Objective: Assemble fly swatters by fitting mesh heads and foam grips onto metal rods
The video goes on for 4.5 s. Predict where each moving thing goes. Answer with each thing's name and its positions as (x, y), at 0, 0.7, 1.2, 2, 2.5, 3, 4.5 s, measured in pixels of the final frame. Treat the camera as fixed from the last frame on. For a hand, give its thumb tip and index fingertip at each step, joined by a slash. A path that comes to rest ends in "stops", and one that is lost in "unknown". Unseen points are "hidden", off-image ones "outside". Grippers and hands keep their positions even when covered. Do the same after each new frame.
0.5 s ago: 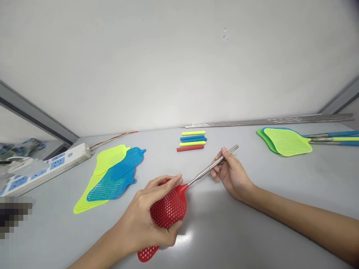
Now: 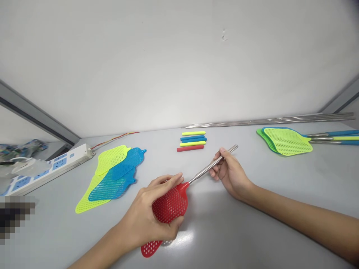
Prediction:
red mesh swatter head: (167, 208) (168, 199) (167, 200) (166, 199) (166, 178) (166, 187) (156, 187)
metal rod: (213, 164) (214, 161) (214, 162) (215, 161) (219, 158) (220, 159) (218, 168)
left hand: (173, 216)/(183, 176) (179, 203)/(181, 170) (179, 200)/(189, 184) (179, 197)/(190, 181) (160, 167)/(165, 162) (162, 175)/(174, 168) (156, 169)/(164, 167)
right hand: (223, 149)/(218, 158) (226, 147)/(217, 157) (226, 148)/(217, 157) (227, 147)/(218, 158) (233, 147)/(225, 156) (231, 148)/(225, 157) (218, 156)/(210, 168)

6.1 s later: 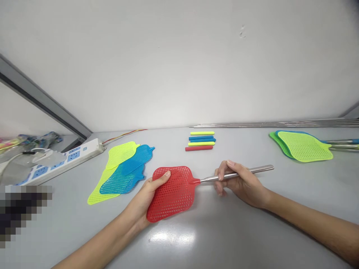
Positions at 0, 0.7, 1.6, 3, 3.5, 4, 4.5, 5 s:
red mesh swatter head: (172, 193) (172, 193) (172, 191) (172, 190) (174, 189) (171, 187) stops
left hand: (174, 176)/(179, 176) (174, 174)/(180, 176) (173, 173)/(180, 175) (174, 173)/(179, 174) (173, 172)/(182, 172) (175, 174)/(182, 170) (174, 175)/(176, 170) (173, 175)/(173, 170)
right hand: (229, 163)/(224, 180) (228, 160)/(222, 177) (226, 160)/(221, 177) (229, 157)/(220, 171) (231, 156)/(221, 167) (229, 159)/(222, 175) (229, 160)/(222, 177) (229, 160)/(224, 183)

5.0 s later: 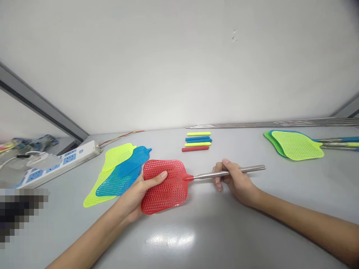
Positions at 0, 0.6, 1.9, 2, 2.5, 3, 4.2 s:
red mesh swatter head: (165, 186) (164, 187) (165, 185) (165, 185) (165, 185) (156, 179) (149, 172)
metal rod: (229, 173) (228, 172) (228, 171) (228, 171) (228, 171) (221, 154) (205, 142)
red foam grip: (195, 149) (195, 149) (195, 149) (195, 149) (195, 149) (195, 149) (198, 162)
left hand: (168, 175)/(169, 171) (169, 176)/(174, 172) (169, 174)/(170, 168) (169, 174)/(169, 168) (170, 175)/(168, 168) (157, 169)/(163, 164) (147, 162)/(156, 156)
right hand: (223, 160)/(219, 182) (218, 163)/(218, 182) (220, 160)/(218, 180) (220, 159)/(218, 179) (220, 159)/(218, 179) (208, 177)/(204, 178) (211, 162)/(207, 171)

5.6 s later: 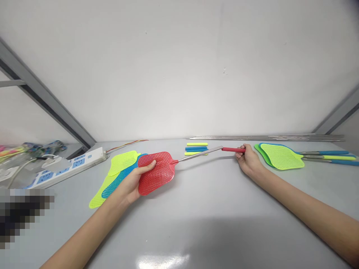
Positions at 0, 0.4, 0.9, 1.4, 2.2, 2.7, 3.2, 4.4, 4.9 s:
red mesh swatter head: (156, 172) (157, 173) (157, 173) (157, 173) (160, 176) (162, 178) (161, 179) (162, 183) (161, 183)
metal rod: (201, 154) (202, 156) (202, 156) (202, 155) (206, 161) (208, 161) (205, 162) (209, 179) (208, 180)
red foam grip: (233, 149) (235, 149) (235, 151) (236, 150) (235, 154) (224, 156) (220, 158) (226, 177) (225, 178)
left hand: (157, 165)/(161, 162) (158, 165)/(163, 163) (158, 166)/(162, 162) (158, 165)/(163, 162) (162, 167)/(166, 165) (165, 168)/(166, 165) (164, 167)/(166, 165) (165, 174)/(165, 173) (167, 174)/(165, 173)
right hand: (241, 147)/(244, 148) (242, 147)/(246, 148) (243, 148)/(245, 148) (242, 148)/(246, 149) (242, 145)/(244, 149) (232, 144)/(230, 153) (225, 148)/(225, 159) (224, 178)/(224, 189) (223, 179)/(224, 190)

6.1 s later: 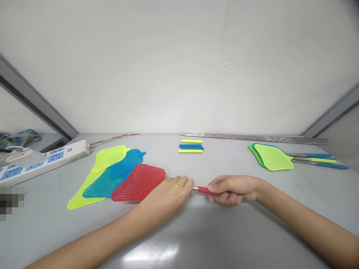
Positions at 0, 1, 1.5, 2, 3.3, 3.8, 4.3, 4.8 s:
red mesh swatter head: (141, 183) (139, 200) (130, 187) (117, 184) (130, 204) (134, 214) (133, 222) (134, 221)
metal rod: (196, 189) (201, 209) (196, 200) (184, 184) (197, 202) (195, 216) (196, 224) (197, 223)
red foam grip: (217, 192) (220, 211) (217, 205) (205, 186) (219, 203) (218, 218) (217, 225) (216, 225)
left hand: (186, 189)/(186, 196) (181, 216)/(192, 217) (199, 208)/(188, 208) (187, 187)/(178, 190) (181, 206)/(183, 213) (187, 219)/(186, 224) (182, 232)/(187, 235) (183, 232)/(187, 234)
right hand: (210, 188)/(214, 201) (212, 210)/(221, 217) (208, 199)/(214, 217) (209, 172)/(205, 189) (208, 200)/(211, 217) (204, 212)/(215, 226) (202, 224)/(213, 237) (202, 223)/(212, 238)

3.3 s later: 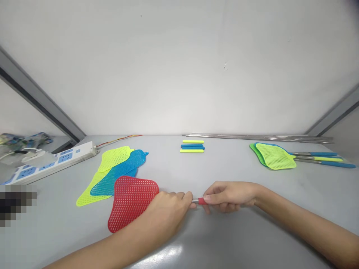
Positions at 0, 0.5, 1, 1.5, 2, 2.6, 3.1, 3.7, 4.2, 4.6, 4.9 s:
red mesh swatter head: (132, 202) (136, 212) (135, 220) (136, 218) (139, 194) (139, 193) (124, 190) (129, 190) (115, 189) (104, 189) (111, 196)
metal rod: (196, 200) (195, 214) (195, 222) (196, 221) (194, 210) (194, 211) (187, 190) (186, 195) (181, 186) (179, 183) (179, 187)
red foam grip: (217, 201) (216, 215) (215, 223) (214, 223) (215, 215) (216, 218) (212, 189) (209, 198) (204, 185) (199, 183) (199, 186)
left hand: (181, 205)/(182, 211) (187, 217)/(186, 222) (182, 230)/(187, 233) (183, 230)/(187, 232) (185, 211)/(184, 216) (185, 211)/(184, 218) (185, 194)/(181, 193) (175, 198)/(179, 204) (170, 190)/(174, 195) (169, 187)/(172, 192) (165, 193)/(171, 198)
right hand: (207, 198)/(210, 215) (203, 210)/(214, 224) (201, 221)/(212, 234) (200, 220)/(210, 235) (203, 208)/(213, 221) (204, 209)/(215, 218) (210, 177)/(210, 197) (207, 201)/(206, 211) (217, 183)/(233, 200) (213, 182)/(228, 193) (213, 184)/(228, 198)

